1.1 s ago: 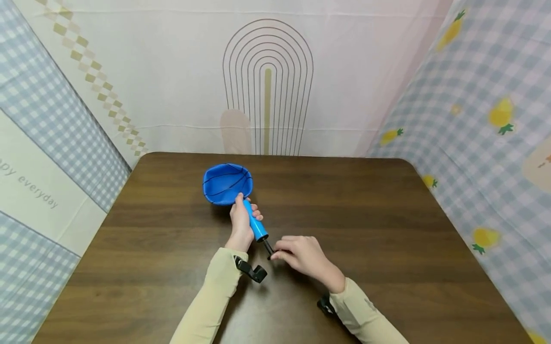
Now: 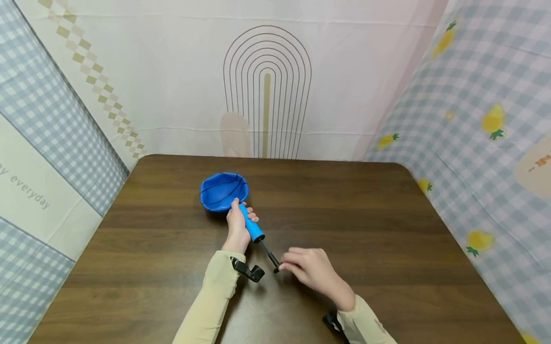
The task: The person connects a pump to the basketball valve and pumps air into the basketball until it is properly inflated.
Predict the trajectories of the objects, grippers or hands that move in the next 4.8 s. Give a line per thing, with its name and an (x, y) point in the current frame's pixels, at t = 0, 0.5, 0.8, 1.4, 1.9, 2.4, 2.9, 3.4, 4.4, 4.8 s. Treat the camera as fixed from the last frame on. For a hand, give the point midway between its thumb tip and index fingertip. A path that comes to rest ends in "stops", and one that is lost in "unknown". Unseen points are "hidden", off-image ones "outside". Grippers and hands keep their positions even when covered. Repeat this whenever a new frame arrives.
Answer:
deflated blue basketball: (224, 191) (230, 190) (227, 190) (233, 192) (238, 190) (233, 189) (236, 185) (225, 187) (237, 190) (237, 190)
right hand: (282, 267) (272, 258) (285, 279) (280, 257) (279, 264) (288, 277) (271, 256) (284, 283) (276, 274) (279, 286)

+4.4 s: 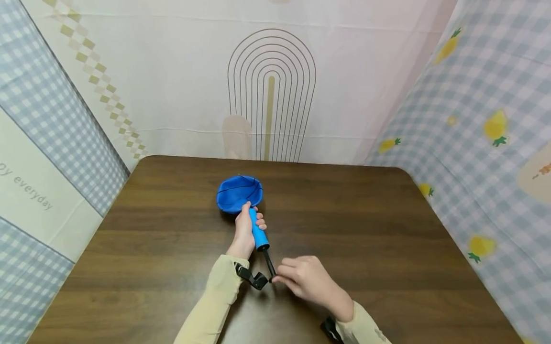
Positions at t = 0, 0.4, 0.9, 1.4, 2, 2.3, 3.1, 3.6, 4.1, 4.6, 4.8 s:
deflated blue basketball: (239, 193) (239, 193) (236, 193) (234, 192) (231, 196) (235, 196) (231, 189) (229, 193) (226, 195) (238, 191) (232, 189)
blue hand pump with black plunger: (260, 239) (260, 240) (258, 236) (257, 239) (257, 236) (262, 235) (261, 227) (257, 230) (260, 231) (263, 231) (259, 229)
right hand: (279, 279) (281, 292) (271, 261) (279, 293) (272, 261) (276, 265) (276, 252) (282, 268) (281, 264) (277, 262) (280, 274)

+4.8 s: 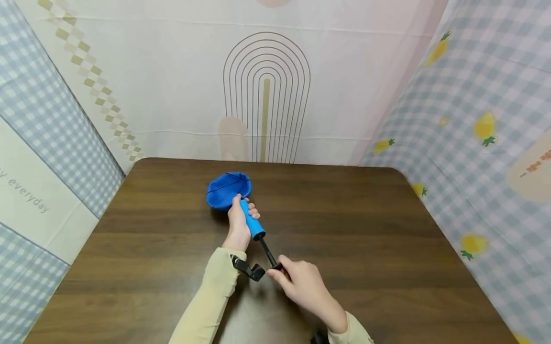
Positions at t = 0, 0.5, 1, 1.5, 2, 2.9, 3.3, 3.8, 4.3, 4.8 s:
deflated blue basketball: (229, 190) (233, 190) (243, 191) (231, 193) (237, 197) (238, 199) (231, 191) (229, 197) stops
blue hand pump with black plunger: (256, 229) (259, 232) (265, 236) (256, 235) (259, 240) (261, 241) (254, 236) (258, 237) (254, 235) (258, 237)
left hand: (247, 196) (250, 200) (259, 203) (248, 202) (254, 207) (254, 209) (249, 201) (248, 204) (246, 202) (250, 205)
right hand: (277, 273) (275, 266) (276, 267) (282, 285) (271, 269) (276, 269) (280, 281) (279, 266) (284, 281) (280, 267)

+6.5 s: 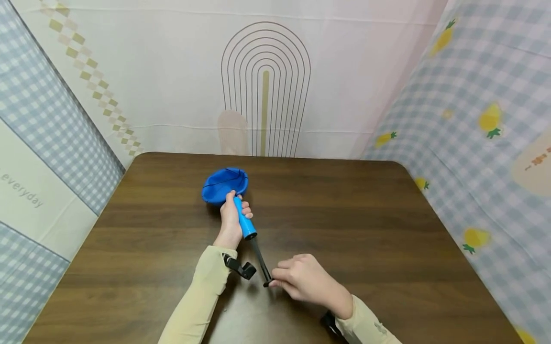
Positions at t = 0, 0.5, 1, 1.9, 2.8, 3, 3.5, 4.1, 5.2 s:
deflated blue basketball: (225, 185) (228, 192) (223, 189) (220, 190) (223, 192) (220, 190) (229, 197) (215, 192) (209, 190)
right hand: (277, 283) (269, 258) (285, 283) (280, 272) (271, 270) (280, 284) (272, 264) (277, 283) (280, 271)

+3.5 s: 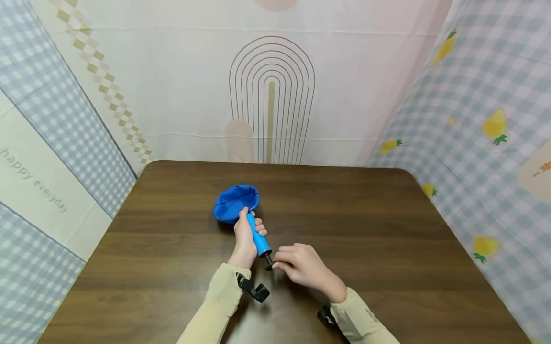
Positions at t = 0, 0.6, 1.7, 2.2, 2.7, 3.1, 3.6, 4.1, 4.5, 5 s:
deflated blue basketball: (236, 203) (222, 198) (217, 195) (230, 198) (224, 198) (225, 197) (233, 200) (224, 197) (236, 202) (225, 197)
blue hand pump with black plunger: (260, 243) (252, 236) (250, 231) (260, 233) (256, 233) (259, 235) (260, 237) (253, 233) (263, 239) (255, 237)
left hand: (251, 210) (241, 203) (236, 200) (247, 203) (243, 202) (245, 202) (249, 205) (243, 202) (254, 209) (244, 203)
right hand: (278, 268) (283, 287) (285, 276) (276, 258) (286, 279) (283, 270) (276, 264) (284, 280) (279, 267) (287, 289)

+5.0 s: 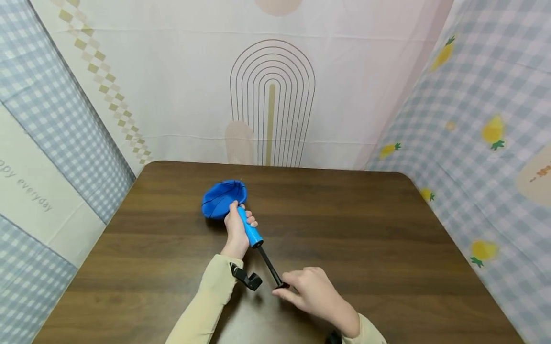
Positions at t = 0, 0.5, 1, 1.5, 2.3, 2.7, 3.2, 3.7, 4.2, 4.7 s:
deflated blue basketball: (224, 198) (224, 199) (228, 197) (216, 199) (220, 202) (221, 204) (227, 198) (216, 202) (220, 203) (213, 199)
left hand: (243, 204) (244, 205) (246, 203) (237, 203) (240, 205) (242, 207) (245, 204) (236, 204) (240, 206) (231, 202)
right hand: (285, 291) (278, 269) (279, 274) (284, 281) (285, 281) (285, 276) (276, 266) (283, 281) (267, 264) (284, 284)

